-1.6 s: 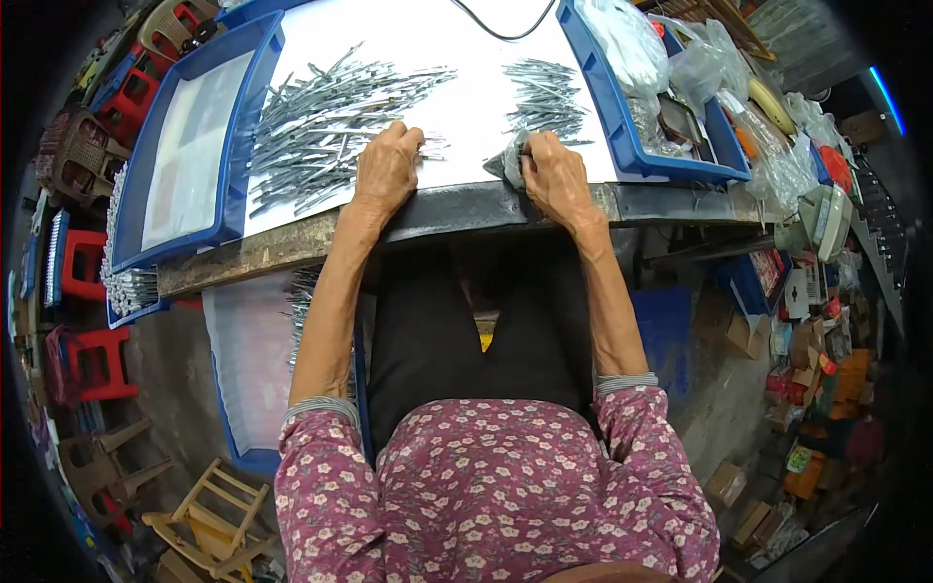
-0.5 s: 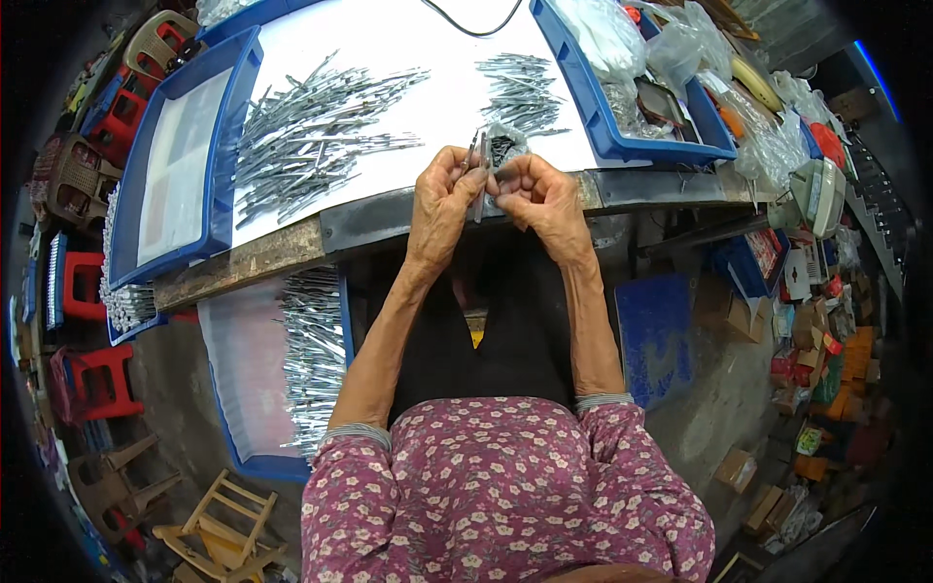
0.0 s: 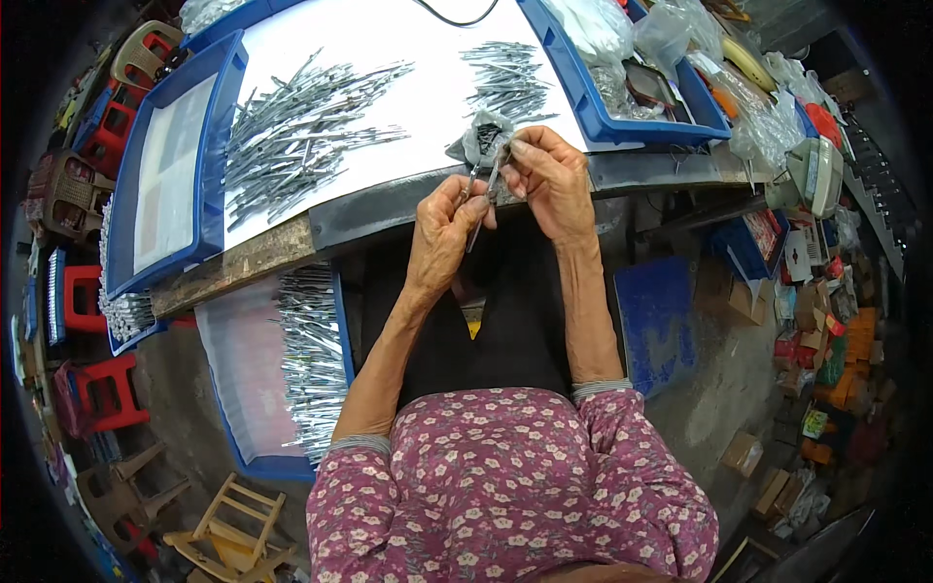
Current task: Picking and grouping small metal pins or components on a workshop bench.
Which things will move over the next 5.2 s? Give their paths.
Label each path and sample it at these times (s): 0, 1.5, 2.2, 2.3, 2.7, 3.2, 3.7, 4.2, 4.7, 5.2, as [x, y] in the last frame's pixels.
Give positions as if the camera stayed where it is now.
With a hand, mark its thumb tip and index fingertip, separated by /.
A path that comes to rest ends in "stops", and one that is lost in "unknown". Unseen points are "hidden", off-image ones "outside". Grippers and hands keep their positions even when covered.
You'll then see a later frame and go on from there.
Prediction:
bunch of thin metal pins: [483, 197] [457, 192] [374, 126] [382, 132] [386, 130] [406, 132] [413, 114] [461, 165] [463, 173] [463, 180]
left hand: [487, 198]/[489, 199] [453, 195]/[457, 202] [372, 137]/[364, 136] [379, 144]/[370, 135] [375, 144]/[372, 134] [389, 143]/[395, 139] [403, 134]/[402, 126] [471, 183]/[470, 183] [471, 192]/[468, 193] [465, 194]/[463, 197]
right hand: [520, 145]/[511, 144] [500, 141]/[496, 148] [490, 136]/[496, 132] [493, 138]/[498, 132] [489, 138]/[495, 130] [502, 127]/[502, 132] [506, 131]/[502, 134] [508, 129]/[500, 127] [505, 136]/[496, 135] [496, 142]/[489, 144]

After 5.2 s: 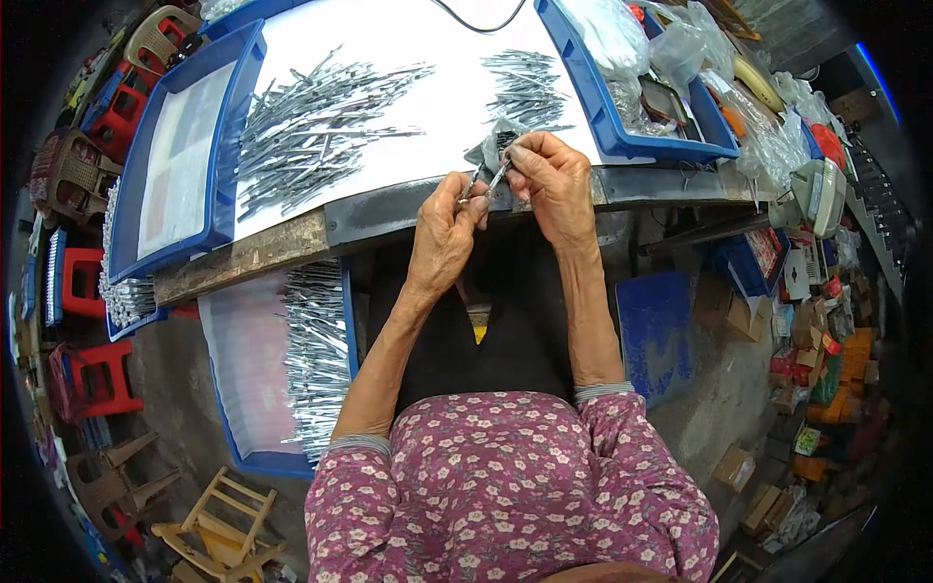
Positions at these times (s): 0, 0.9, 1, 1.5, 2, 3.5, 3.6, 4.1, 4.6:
bunch of thin metal pins: [483, 185] [481, 201] [479, 200] [408, 171] [398, 115] [443, 136] [444, 137] [444, 133] [431, 120]
left hand: [484, 198]/[481, 202] [482, 213]/[480, 215] [479, 211]/[478, 213] [419, 173]/[429, 174] [396, 124]/[384, 126] [431, 147]/[426, 134] [431, 148]/[427, 135] [427, 149]/[421, 142] [414, 142]/[418, 129]
right hand: [518, 150]/[511, 151] [510, 181]/[506, 184] [508, 177]/[504, 183] [506, 145]/[511, 142] [509, 144]/[514, 142] [516, 136]/[516, 139] [517, 137]/[517, 140] [512, 154]/[516, 147] [512, 151]/[520, 148]

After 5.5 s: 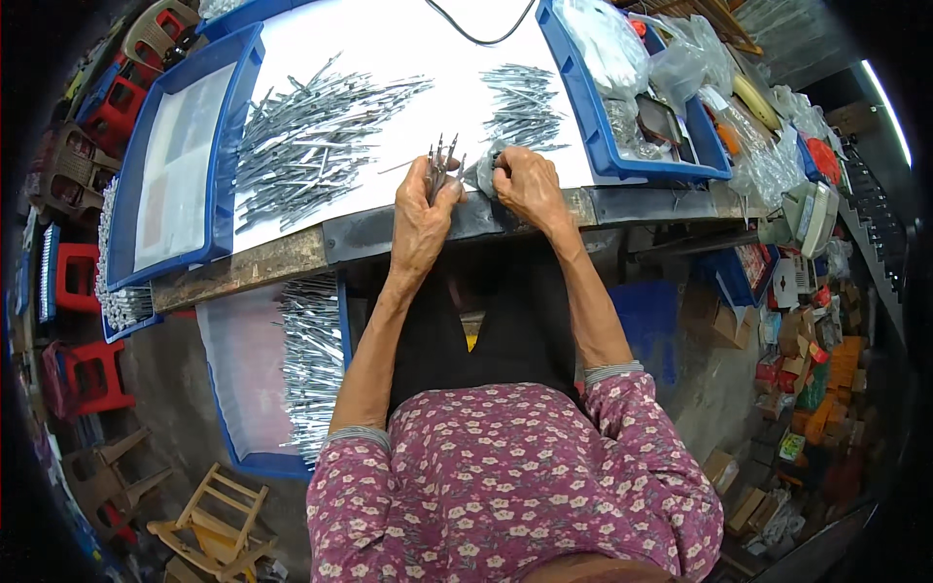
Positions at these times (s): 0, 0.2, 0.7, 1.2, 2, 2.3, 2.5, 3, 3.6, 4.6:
bunch of thin metal pins: [440, 168] [439, 173] [444, 182] [445, 183] [483, 180] [488, 183] [484, 189] [490, 195] [493, 209] [528, 77]
left hand: [457, 183]/[456, 171] [457, 191]/[458, 179] [469, 198]/[464, 184] [473, 196]/[467, 188] [501, 182]/[498, 178] [503, 188]/[502, 186] [497, 194]/[499, 192] [504, 206]/[503, 202] [513, 212]/[510, 209] [522, 96]/[525, 92]
right hand: [499, 169]/[506, 166] [501, 171]/[506, 168] [502, 176]/[508, 175] [516, 163]/[514, 171] [524, 164]/[519, 167] [529, 157]/[521, 154] [537, 153]/[529, 144] [538, 159]/[534, 149] [535, 176]/[531, 172] [536, 179]/[530, 176]

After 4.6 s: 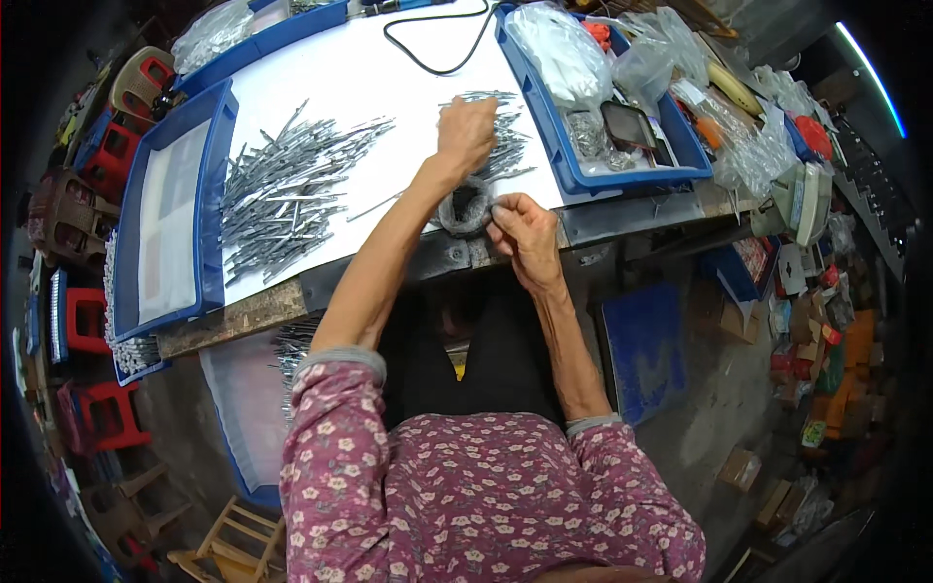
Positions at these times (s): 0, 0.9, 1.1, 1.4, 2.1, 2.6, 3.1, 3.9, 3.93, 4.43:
small bunch of thin metal pins: [376, 206] [394, 198] [396, 201] [396, 192] [395, 213] [429, 216] [464, 231] [472, 255] [473, 256] [464, 259]
left hand: [484, 123]/[488, 118] [390, 197]/[387, 185] [384, 201]/[386, 195] [382, 201]/[385, 191] [407, 209]/[409, 202] [441, 201]/[447, 201] [464, 215]/[470, 211] [469, 245]/[472, 239] [469, 246]/[472, 240] [465, 252]/[465, 247]
right hand: [500, 209]/[495, 206] [482, 198]/[482, 196] [478, 192]/[482, 189] [474, 189]/[489, 192] [476, 193]/[484, 192] [475, 206]/[475, 209] [473, 233]/[476, 235] [510, 206]/[496, 212] [509, 207]/[496, 212] [495, 214]/[483, 222]

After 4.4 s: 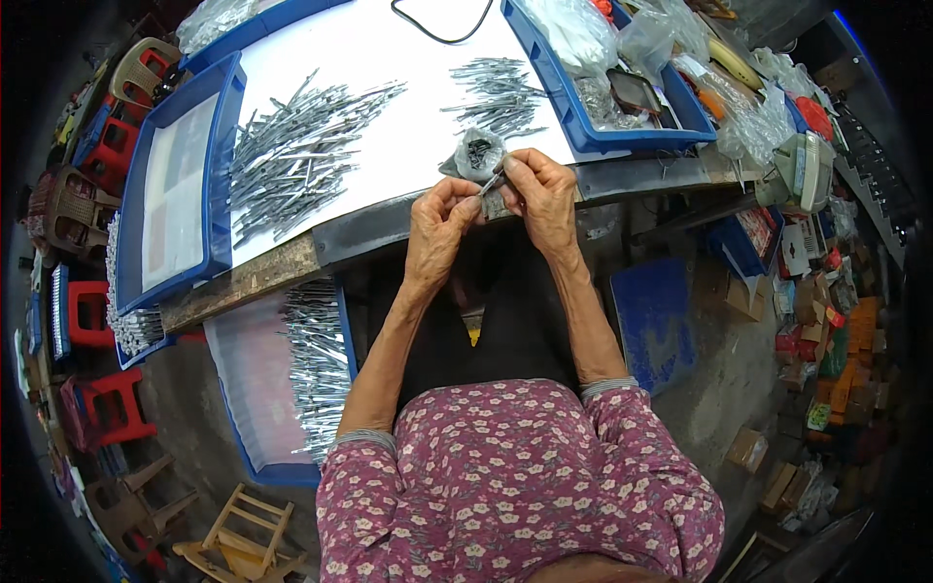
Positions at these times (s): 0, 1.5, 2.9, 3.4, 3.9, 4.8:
small bunch of thin metal pins: [488, 185] [311, 169] [421, 122] [420, 127] [421, 131] [464, 188]
left hand: [481, 199]/[481, 196] [312, 180]/[303, 174] [412, 133]/[411, 126] [415, 145]/[410, 135] [418, 157]/[408, 147] [484, 205]/[473, 201]
right hand: [510, 161]/[498, 170] [486, 145]/[495, 146] [499, 156]/[501, 155] [503, 166]/[501, 157] [501, 166]/[500, 163] [510, 152]/[501, 152]

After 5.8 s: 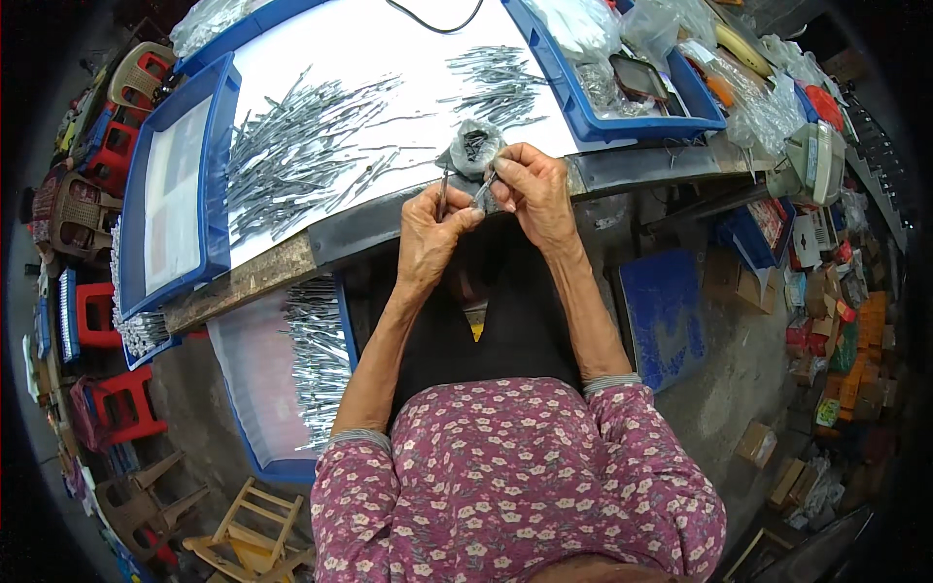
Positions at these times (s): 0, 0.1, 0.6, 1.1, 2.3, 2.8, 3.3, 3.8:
small bunch of thin metal pins: [464, 195] [465, 199] [469, 211] [467, 217] [382, 161] [417, 121] [417, 112] [431, 159]
left hand: [481, 213]/[470, 210] [483, 217]/[472, 214] [489, 230]/[477, 228] [485, 236]/[474, 235] [388, 171]/[398, 185] [413, 143]/[405, 132] [413, 128]/[405, 123] [446, 161]/[450, 159]
right hand: [500, 162]/[494, 167] [501, 165]/[495, 171] [507, 182]/[502, 186] [505, 190]/[502, 193] [480, 138]/[485, 135] [476, 138]/[486, 136] [486, 134]/[490, 136] [488, 139]/[485, 137]

